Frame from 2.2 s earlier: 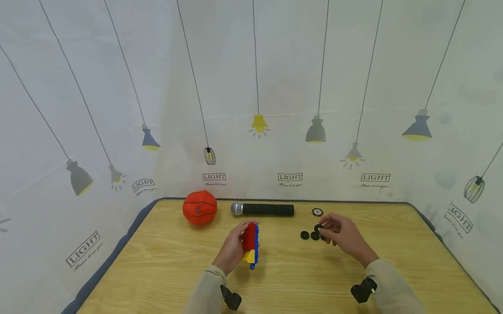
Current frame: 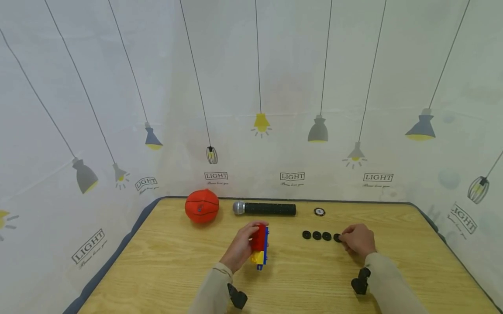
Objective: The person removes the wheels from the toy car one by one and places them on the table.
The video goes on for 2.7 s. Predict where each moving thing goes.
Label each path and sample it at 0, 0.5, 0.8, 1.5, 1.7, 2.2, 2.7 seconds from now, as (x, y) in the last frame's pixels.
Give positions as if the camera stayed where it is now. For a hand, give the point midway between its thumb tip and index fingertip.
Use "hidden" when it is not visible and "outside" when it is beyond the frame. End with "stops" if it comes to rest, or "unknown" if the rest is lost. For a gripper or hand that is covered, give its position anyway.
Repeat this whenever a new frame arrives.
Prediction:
red, yellow and blue toy car: (260, 245) (266, 244) (271, 244) (275, 240) (278, 238) (285, 241) (286, 244)
left hand: (263, 221) (267, 220) (268, 219) (265, 220) (269, 222) (272, 232) (274, 237)
right hand: (337, 233) (332, 225) (309, 226) (281, 241) (286, 237) (296, 235) (298, 238)

